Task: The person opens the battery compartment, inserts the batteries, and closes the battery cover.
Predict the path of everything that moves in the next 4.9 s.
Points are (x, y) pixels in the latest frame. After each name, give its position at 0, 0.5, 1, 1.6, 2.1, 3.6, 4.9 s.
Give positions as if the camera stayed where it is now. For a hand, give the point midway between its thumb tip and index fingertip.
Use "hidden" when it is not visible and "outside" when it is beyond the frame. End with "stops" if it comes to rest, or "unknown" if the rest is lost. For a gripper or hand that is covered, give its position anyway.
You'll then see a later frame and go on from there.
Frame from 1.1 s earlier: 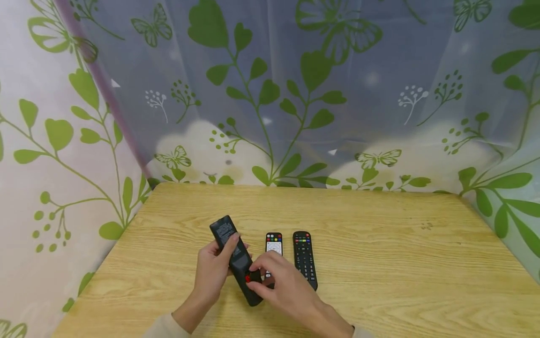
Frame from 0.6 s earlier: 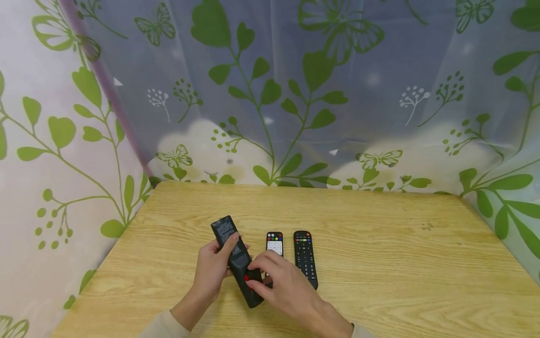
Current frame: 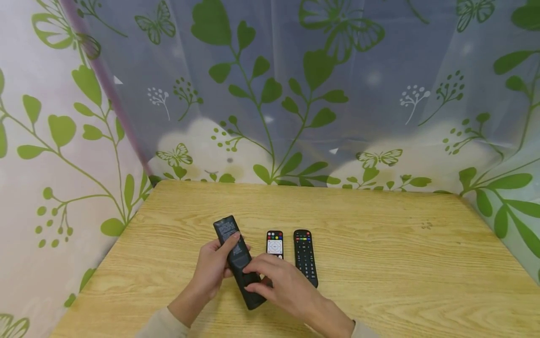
long black remote control: (239, 261) (240, 262) (238, 257) (240, 258) (241, 254) (239, 242) (238, 255)
left hand: (243, 233) (244, 232) (241, 229) (243, 228) (240, 228) (230, 223) (233, 236)
right hand: (247, 276) (247, 276) (253, 267) (252, 274) (252, 269) (250, 247) (235, 259)

